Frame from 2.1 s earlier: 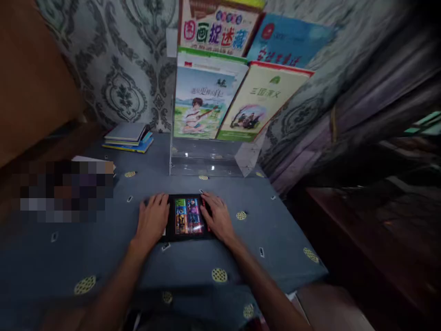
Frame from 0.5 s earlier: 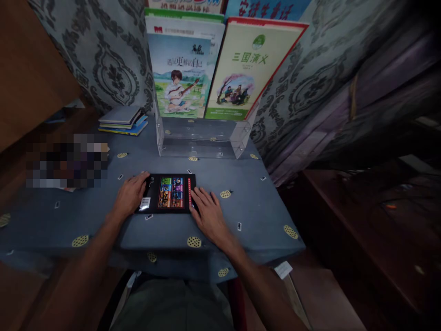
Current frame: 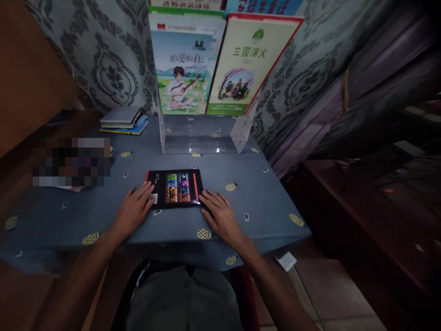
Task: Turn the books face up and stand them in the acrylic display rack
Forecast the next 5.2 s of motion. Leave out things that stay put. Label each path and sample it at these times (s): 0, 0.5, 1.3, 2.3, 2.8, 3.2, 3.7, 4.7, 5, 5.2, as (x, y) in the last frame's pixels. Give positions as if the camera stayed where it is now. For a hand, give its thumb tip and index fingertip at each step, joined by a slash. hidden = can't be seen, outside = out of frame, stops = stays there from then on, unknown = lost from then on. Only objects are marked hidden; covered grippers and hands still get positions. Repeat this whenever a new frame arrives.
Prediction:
left hand: (152, 199)/(155, 187) (154, 213)/(155, 202) (174, 203)/(177, 193) (152, 183)/(145, 195) (151, 176)/(153, 173) (150, 177)/(153, 174) (151, 176)/(152, 176) (180, 171)/(184, 164) (183, 175)/(187, 169) (186, 186)/(192, 180)
right hand: (203, 209)/(196, 196) (203, 209)/(195, 196) (179, 210)/(172, 192) (181, 160)/(182, 153) (183, 165)/(179, 160) (155, 176)/(152, 178) (167, 171)/(162, 172) (194, 166)/(184, 155) stops

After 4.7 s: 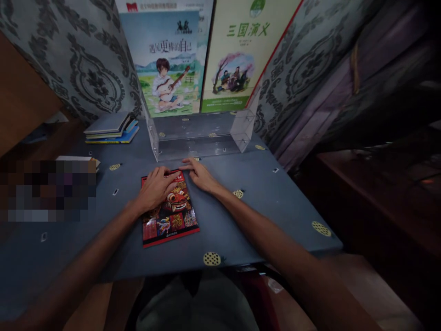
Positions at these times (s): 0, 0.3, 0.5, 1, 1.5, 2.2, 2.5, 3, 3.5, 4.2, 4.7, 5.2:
red folk culture book with a mask on the cover: (170, 208) (169, 208) (169, 206) (167, 198) (165, 201) (165, 204) (165, 204) (169, 205) (170, 204) (170, 207) (167, 208) (171, 207)
left hand: (176, 182)/(180, 173) (180, 187)/(185, 179) (184, 200)/(191, 190) (188, 234)/(203, 228) (186, 238)/(201, 233) (146, 250)/(162, 242) (130, 253)/(146, 246) (168, 201)/(170, 196) (179, 186)/(172, 191) (180, 184)/(173, 188) (152, 180)/(148, 174) (153, 173)/(154, 172)
right hand: (191, 173)/(179, 163) (191, 173)/(179, 160) (190, 174)/(179, 160) (190, 173)/(177, 162) (176, 194)/(168, 186) (174, 198)/(168, 187) (175, 198)/(168, 187) (186, 184)/(179, 182) (190, 178)/(184, 175) (185, 181)/(182, 181) (182, 193)/(177, 190) (179, 186)/(180, 167)

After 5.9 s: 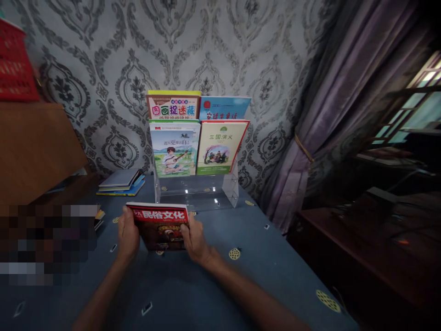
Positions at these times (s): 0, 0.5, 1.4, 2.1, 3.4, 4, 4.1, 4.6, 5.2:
red folk culture book with a mask on the cover: (161, 228) (168, 221) (177, 171) (178, 171) (176, 154) (176, 160) (178, 161) (184, 165) (187, 169)
left hand: (127, 204)/(139, 217) (149, 212)/(143, 230) (154, 169)/(157, 178) (158, 170)/(163, 167) (152, 150)/(158, 147) (158, 154)/(161, 157) (160, 155)/(162, 159) (166, 163)/(168, 166) (169, 168)/(172, 172)
right hand: (180, 224)/(177, 228) (184, 214)/(179, 218) (200, 167)/(194, 174) (197, 171)/(189, 168) (197, 150)/(189, 155) (194, 154)/(188, 160) (193, 154)/(189, 159) (195, 165)/(192, 169) (198, 169)/(196, 173)

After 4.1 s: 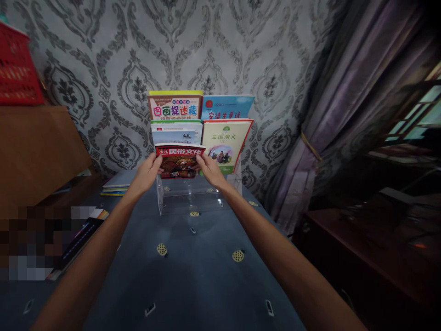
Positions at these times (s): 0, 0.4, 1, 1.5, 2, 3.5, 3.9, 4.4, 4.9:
red folk culture book with a mask on the cover: (179, 162) (185, 167) (189, 170) (190, 170) (180, 175) (176, 174) stops
left hand: (161, 157)/(163, 160) (168, 164)/(170, 168) (170, 169)/(173, 173) (169, 170)/(174, 170) (160, 172)/(165, 172) (158, 169)/(158, 176) (157, 169)/(157, 176) (156, 170)/(156, 172) (152, 177)/(153, 178)
right hand: (195, 155)/(191, 160) (197, 166)/(194, 170) (200, 170)/(198, 174) (202, 171)/(199, 170) (194, 172)/(192, 175) (192, 171)/(191, 175) (192, 171)/(190, 176) (194, 172)/(192, 172) (199, 178)/(196, 178)

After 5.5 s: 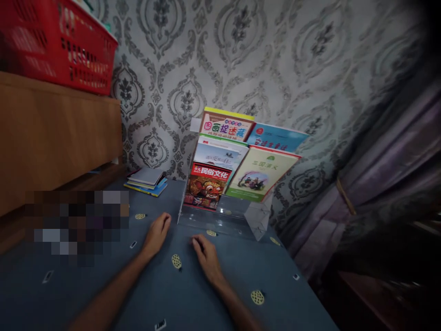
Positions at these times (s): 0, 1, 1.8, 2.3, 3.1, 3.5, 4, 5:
dark blue military and sports book: hidden (78, 225) (97, 228) (176, 283) (180, 287) (178, 281) (182, 283) (182, 269)
left hand: (170, 218)/(171, 223) (132, 213)/(113, 201) (113, 237)/(114, 226) (204, 288)/(205, 272) (159, 252)/(163, 242) (159, 253)/(164, 242) (167, 261)/(169, 248) (173, 297)/(184, 288)
right hand: (193, 238)/(188, 240) (192, 240)/(188, 241) (196, 241)/(191, 243) (208, 233)/(196, 237) (175, 263)/(172, 257) (165, 278)/(172, 251) (185, 282)/(188, 256) (185, 287)/(188, 258)

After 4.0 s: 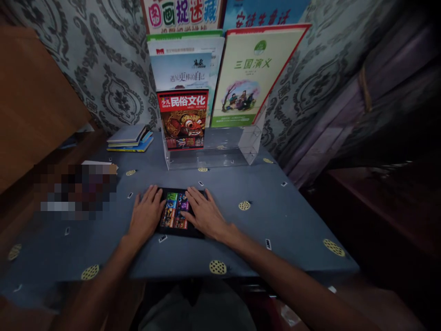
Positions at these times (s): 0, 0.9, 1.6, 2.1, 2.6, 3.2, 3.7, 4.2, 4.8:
dark blue military and sports book: (175, 211) (175, 203) (180, 202) (180, 187) (187, 205) (185, 210) (187, 207) (187, 207) (185, 200)
left hand: (163, 201)/(164, 191) (176, 222)/(183, 215) unknown
right hand: (181, 211)/(182, 192) (183, 214)/(184, 194) (203, 192)/(194, 196) (198, 199)/(199, 203) (196, 200)/(200, 204) (170, 198)/(157, 190) (193, 181)/(186, 179) (198, 177)/(190, 170) (198, 173)/(191, 170)

